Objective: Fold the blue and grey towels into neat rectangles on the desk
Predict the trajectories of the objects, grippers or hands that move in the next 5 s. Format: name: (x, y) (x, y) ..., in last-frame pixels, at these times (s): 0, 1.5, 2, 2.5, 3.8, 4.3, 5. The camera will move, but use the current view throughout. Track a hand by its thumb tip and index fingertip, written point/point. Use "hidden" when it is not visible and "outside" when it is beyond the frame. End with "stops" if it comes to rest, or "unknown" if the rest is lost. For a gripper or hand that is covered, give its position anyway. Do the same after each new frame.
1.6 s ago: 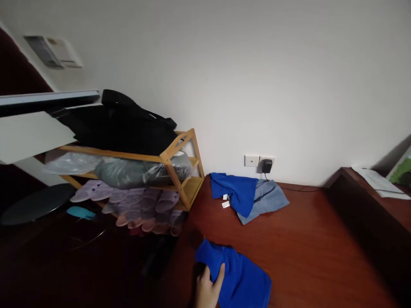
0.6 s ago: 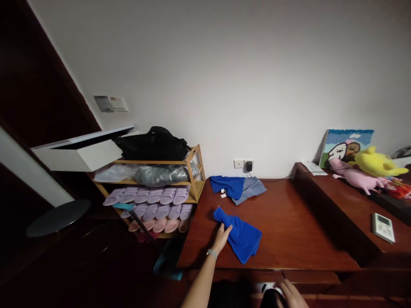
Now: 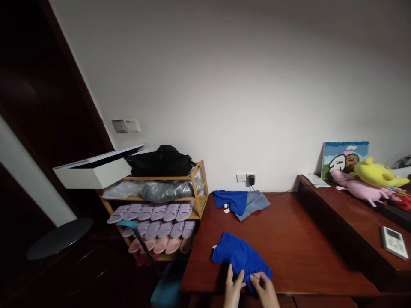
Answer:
blue towel: (241, 258) hidden hidden hidden (321, 230) (265, 233) (252, 220)
left hand: (243, 267)/(235, 257) (164, 238)/(160, 233) (186, 224)/(184, 223) (292, 255)/(281, 233) (181, 232)/(182, 226) (211, 225)/(212, 222) (222, 224)/(221, 218)
right hand: (251, 274)/(251, 280) outside (375, 225)/(383, 235) (289, 242)/(285, 242) (381, 245)/(378, 238) (311, 237)/(313, 233) (287, 228)/(288, 225)

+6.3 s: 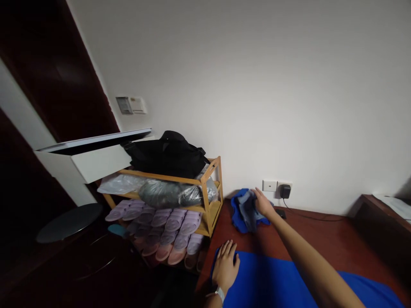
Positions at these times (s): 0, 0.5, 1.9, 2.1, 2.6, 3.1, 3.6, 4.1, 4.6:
right hand: (258, 198)/(252, 190) (250, 220)/(246, 221) (238, 222)/(236, 209) (255, 243)/(249, 232) (357, 294)/(352, 275) (376, 302)/(372, 282) (257, 275)/(257, 254) (376, 297)/(373, 278) (384, 303)/(381, 283)

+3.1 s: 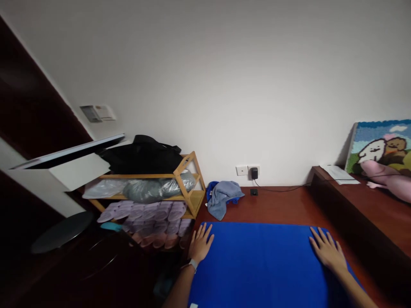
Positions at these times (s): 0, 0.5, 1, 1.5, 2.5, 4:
right hand: (311, 241)/(313, 229) (227, 240)/(229, 226) (312, 238)/(314, 227) (317, 241)/(319, 229) (306, 237)/(310, 226) (319, 236)/(318, 226)

